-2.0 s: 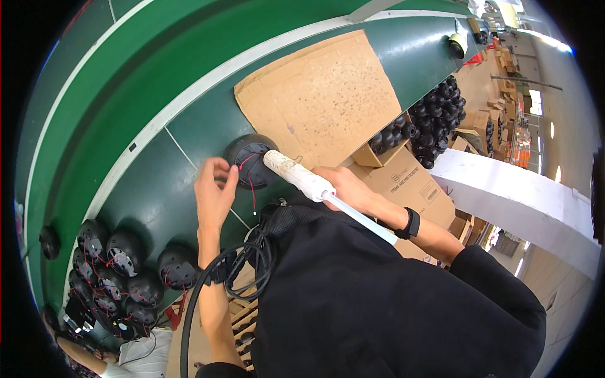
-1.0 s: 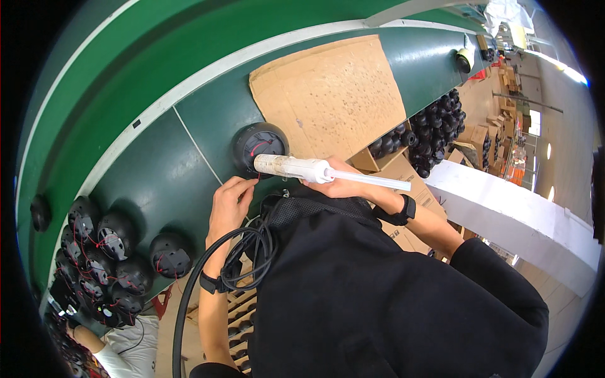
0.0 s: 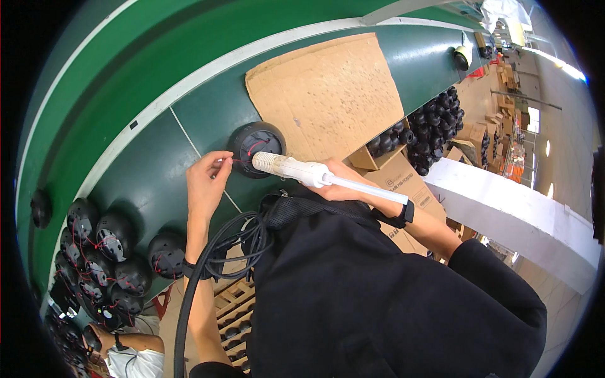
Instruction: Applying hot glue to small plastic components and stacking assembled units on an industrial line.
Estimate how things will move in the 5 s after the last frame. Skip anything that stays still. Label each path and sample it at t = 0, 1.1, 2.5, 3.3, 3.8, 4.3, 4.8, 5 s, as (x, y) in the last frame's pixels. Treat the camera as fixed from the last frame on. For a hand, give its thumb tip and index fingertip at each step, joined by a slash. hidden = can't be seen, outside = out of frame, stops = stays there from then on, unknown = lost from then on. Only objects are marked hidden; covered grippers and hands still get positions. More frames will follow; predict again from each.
white hot glue gun: (295, 170) (294, 191) (315, 144) (326, 82) (322, 87) (353, 126) hidden hidden
round black plastic housing with red wire: (257, 148) (257, 148) (257, 148) (241, 358) outside outside stops
left hand: (229, 161)/(231, 155) (220, 171)/(220, 167) (238, 187)/(221, 151) (270, 343)/(232, 377) outside outside (369, 302)/(372, 308) (369, 294)/(371, 304)
right hand: (310, 185)/(306, 180) (310, 204)/(307, 187) (327, 171)/(327, 166) (331, 97)/(334, 80) (320, 93)/(326, 79) (316, 138)/(309, 129) (256, 246)/(257, 246) (262, 262)/(262, 262)

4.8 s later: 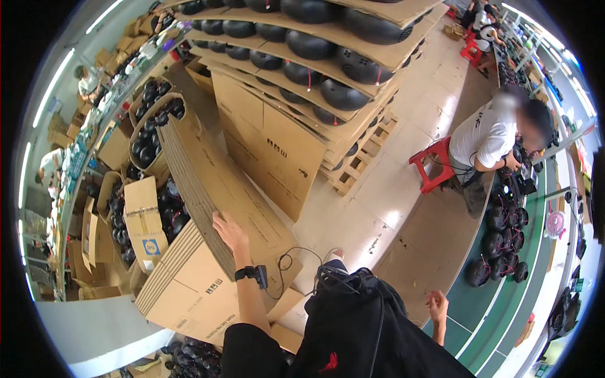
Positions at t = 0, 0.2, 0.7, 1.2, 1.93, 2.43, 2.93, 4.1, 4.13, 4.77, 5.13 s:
flattened printed cardboard sheet: (268, 146) (268, 146) (268, 146) (256, 136) (220, 225) (134, 273) (98, 259) hidden hidden outside outside
left hand: (239, 225)/(227, 213) (243, 236)/(233, 220) (320, 180)/(298, 169) (307, 154)/(286, 147) (86, 269)/(89, 259) unknown
right hand: (431, 296)/(429, 294) (426, 286)/(423, 283) (421, 314)/(418, 311) (419, 331)/(415, 330) (367, 253)/(364, 259) (307, 283)/(307, 289) (295, 257)/(280, 249) unknown

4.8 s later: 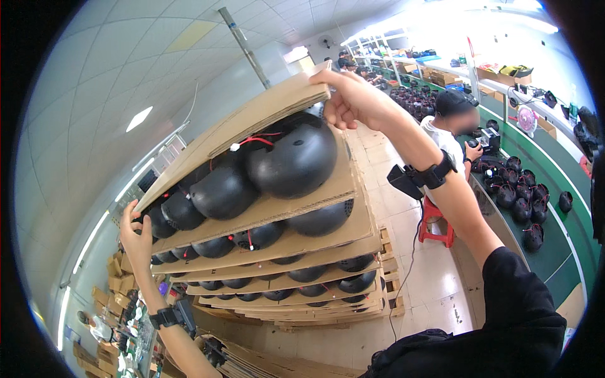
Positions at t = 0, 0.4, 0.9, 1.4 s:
flattened printed cardboard sheet: (232, 128) (249, 119) (261, 110) (250, 117)
left hand: (145, 216)/(135, 200) (156, 203)/(156, 189) (148, 200)/(150, 186) (146, 213)/(142, 198)
right hand: (315, 75)/(312, 97) (312, 86)/(315, 102) (291, 88)/(308, 109) (309, 91)/(309, 100)

